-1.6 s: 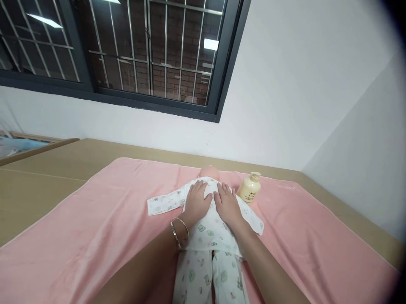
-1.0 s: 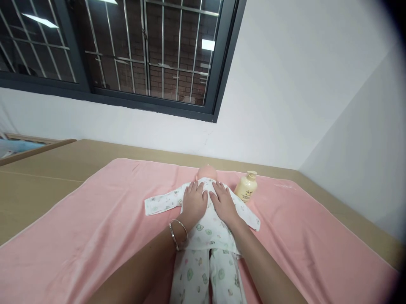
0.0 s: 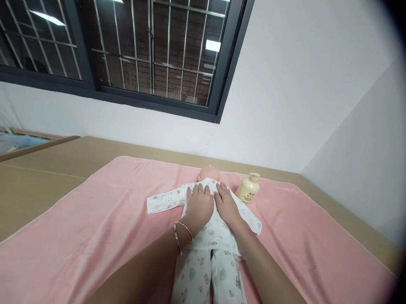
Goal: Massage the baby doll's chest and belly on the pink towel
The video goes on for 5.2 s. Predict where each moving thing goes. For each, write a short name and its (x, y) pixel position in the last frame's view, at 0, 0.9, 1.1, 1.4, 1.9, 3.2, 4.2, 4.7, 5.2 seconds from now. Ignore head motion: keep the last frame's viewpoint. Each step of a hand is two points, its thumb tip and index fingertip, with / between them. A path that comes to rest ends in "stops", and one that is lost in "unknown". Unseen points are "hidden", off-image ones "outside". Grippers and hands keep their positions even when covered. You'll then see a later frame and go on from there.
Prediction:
right hand: (216, 192)/(216, 183) (214, 194)/(213, 184) (214, 194)/(212, 184) (215, 194)/(213, 184) (214, 194)/(214, 186) (210, 199)/(209, 187) unknown

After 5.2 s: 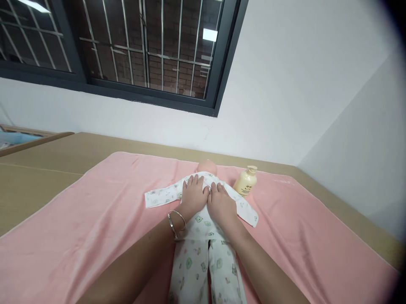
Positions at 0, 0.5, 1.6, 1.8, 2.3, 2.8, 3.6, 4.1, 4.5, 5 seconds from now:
left hand: (206, 186)/(203, 177) (209, 191)/(206, 181) (207, 188)/(204, 177) (206, 187)/(202, 176) (204, 184)/(202, 176) (204, 184)/(204, 177) (242, 169)/(246, 169) (233, 157)/(238, 161) (229, 160)/(235, 164) (218, 168)/(226, 170)
right hand: (210, 192)/(212, 183) (213, 185)/(214, 177) (213, 187)/(213, 179) (213, 186)/(214, 177) (213, 186)/(211, 177) (215, 185)/(215, 172) (251, 171)/(253, 158) (249, 174)/(247, 164) (245, 176)/(241, 168) (242, 175)/(240, 168)

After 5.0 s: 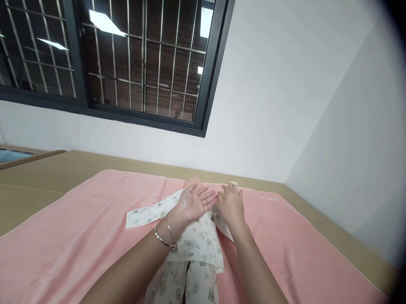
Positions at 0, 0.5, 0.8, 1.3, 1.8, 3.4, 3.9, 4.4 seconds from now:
left hand: (199, 185)/(208, 187) (183, 177)/(198, 181) (190, 179)/(207, 177) (212, 203)/(213, 190) (200, 199)/(202, 185) unknown
right hand: (222, 192)/(222, 186) (189, 202)/(197, 184) (185, 208)/(194, 185) (212, 195)/(213, 180) (198, 202)/(198, 185) (209, 208)/(208, 186) (193, 221)/(189, 190) (180, 249)/(185, 201)

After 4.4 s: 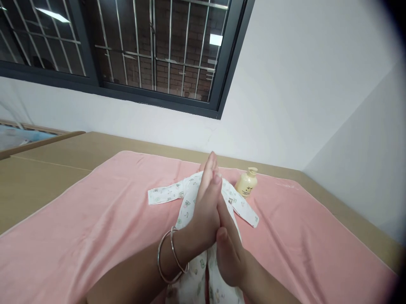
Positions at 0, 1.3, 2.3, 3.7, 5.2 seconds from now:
left hand: (216, 173)/(214, 155) (193, 153)/(201, 143) (183, 152)/(188, 151) (199, 179)/(204, 177) (202, 185)/(204, 184)
right hand: (217, 230)/(215, 183) (199, 248)/(210, 193) (193, 212)/(191, 189) (209, 192)/(208, 183) (213, 182)/(211, 184)

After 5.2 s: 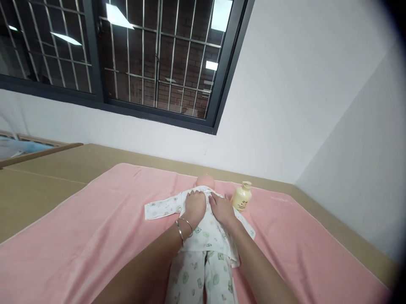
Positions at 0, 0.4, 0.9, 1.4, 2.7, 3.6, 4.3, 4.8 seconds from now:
right hand: (211, 196)/(209, 198) (212, 198)/(210, 193) (210, 203)/(208, 200) (211, 201)/(210, 195) (211, 200)/(210, 193) (212, 202)/(211, 202) (211, 201)/(211, 195) (208, 204)/(210, 204)

